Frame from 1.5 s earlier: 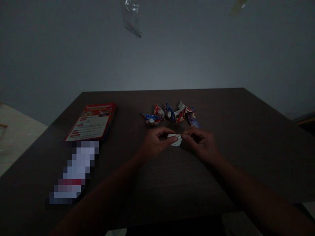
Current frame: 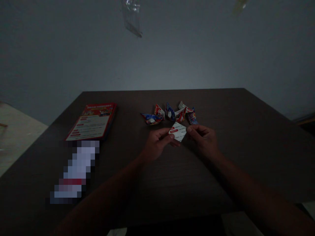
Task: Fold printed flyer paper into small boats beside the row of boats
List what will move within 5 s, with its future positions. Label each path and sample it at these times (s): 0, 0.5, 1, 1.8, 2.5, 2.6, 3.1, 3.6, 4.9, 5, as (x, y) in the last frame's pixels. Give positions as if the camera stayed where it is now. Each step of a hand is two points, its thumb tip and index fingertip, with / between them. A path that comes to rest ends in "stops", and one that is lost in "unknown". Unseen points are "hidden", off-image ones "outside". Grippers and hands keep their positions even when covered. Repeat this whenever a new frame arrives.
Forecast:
red and white folded flyer: (178, 132) (177, 133) (175, 135) (179, 130) (179, 129) (179, 130) (178, 135) (179, 139) (179, 144) (179, 141)
left hand: (177, 136)/(179, 133) (177, 134)/(180, 132) (175, 135)/(178, 133) (173, 137)/(175, 127) (175, 135)/(175, 134) (175, 135)/(174, 133) (178, 137)/(177, 135) (179, 139)/(178, 140) (182, 138)/(179, 145) (182, 138)/(178, 145)
right hand: (187, 129)/(187, 133) (185, 130)/(185, 134) (185, 134)/(183, 128) (187, 136)/(185, 135) (186, 133)/(185, 132) (186, 133)/(186, 132) (183, 138)/(184, 134) (183, 141)/(180, 140) stops

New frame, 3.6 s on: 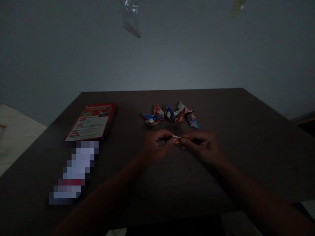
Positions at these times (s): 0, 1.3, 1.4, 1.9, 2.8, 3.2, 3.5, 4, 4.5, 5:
left hand: (177, 140)/(176, 140) (180, 139)/(177, 146) (180, 138)/(177, 146) (179, 138)/(174, 149) (176, 135)/(168, 146) (175, 134)/(170, 144) (176, 134)/(172, 143) (177, 136)/(175, 143) (178, 135)/(176, 142) (178, 137)/(178, 139)

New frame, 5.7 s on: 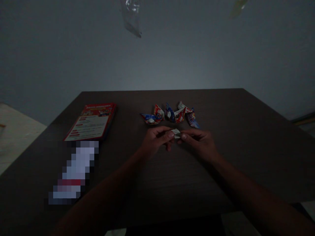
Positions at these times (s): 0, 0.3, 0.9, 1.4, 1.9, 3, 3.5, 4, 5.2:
left hand: (174, 135)/(176, 134) (175, 140)/(175, 130) (173, 133)/(174, 132) (174, 132)/(174, 135) (173, 140)/(180, 131) (177, 143)/(178, 139) (176, 135)/(175, 134) (176, 134)/(171, 131) (177, 137)/(176, 134)
right hand: (181, 138)/(178, 135) (181, 134)/(179, 133) (176, 141)/(179, 148) (178, 140)/(176, 143) (186, 139)/(183, 134) (185, 142)/(185, 140) (183, 137)/(184, 134) (183, 136)/(188, 131) (181, 141)/(181, 134)

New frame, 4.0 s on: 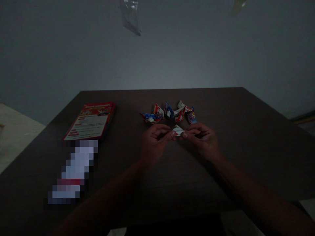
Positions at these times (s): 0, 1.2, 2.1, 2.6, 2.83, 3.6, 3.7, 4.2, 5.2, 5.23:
red and white folded flyer: (178, 131) (175, 137) (176, 134) (178, 143) (178, 143) (177, 138) (176, 137) (174, 131) (173, 128) (173, 128)
left hand: (176, 133)/(170, 130) (176, 136)/(176, 134) (177, 138)/(175, 139) (177, 137)/(178, 139) (176, 137)/(177, 141) (171, 131)/(171, 133) (169, 129)/(170, 132) (161, 125)/(161, 128) (157, 125)/(156, 128) (157, 125)/(157, 129)
right hand: (183, 135)/(187, 130) (180, 141)/(180, 134) (180, 138)/(179, 131) (179, 137)/(178, 135) (178, 137)/(177, 136) (184, 131)/(183, 130) (185, 130)/(184, 129) (189, 127)/(188, 127) (191, 125)/(190, 128) (191, 125)/(190, 129)

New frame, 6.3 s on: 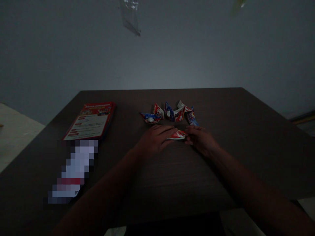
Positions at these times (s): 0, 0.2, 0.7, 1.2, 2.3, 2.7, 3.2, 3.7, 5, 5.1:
left hand: (173, 142)/(179, 132) (173, 142)/(178, 131) (173, 142)/(176, 134) (173, 142)/(175, 135) (173, 141)/(176, 137) (176, 141)/(178, 138) stops
right hand: (185, 132)/(187, 129) (185, 131)/(186, 128) (181, 141)/(176, 134) (182, 141)/(178, 136) (182, 141)/(178, 137) stops

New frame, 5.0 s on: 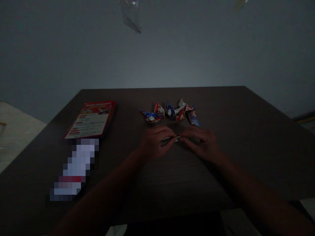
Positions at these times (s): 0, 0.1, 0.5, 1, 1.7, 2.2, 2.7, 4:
left hand: (175, 140)/(177, 139) (176, 140)/(178, 139) (176, 141)/(178, 140) (176, 141)/(178, 140) (174, 140)/(176, 139) (173, 139)/(175, 138) (170, 137)/(172, 135) (179, 150)/(179, 137)
right hand: (181, 140)/(177, 139) (181, 140)/(177, 139) (181, 141)/(178, 140) (182, 141)/(180, 140) (184, 140)/(182, 139) (185, 139)/(183, 137) (186, 138)/(183, 136) (182, 140)/(179, 136)

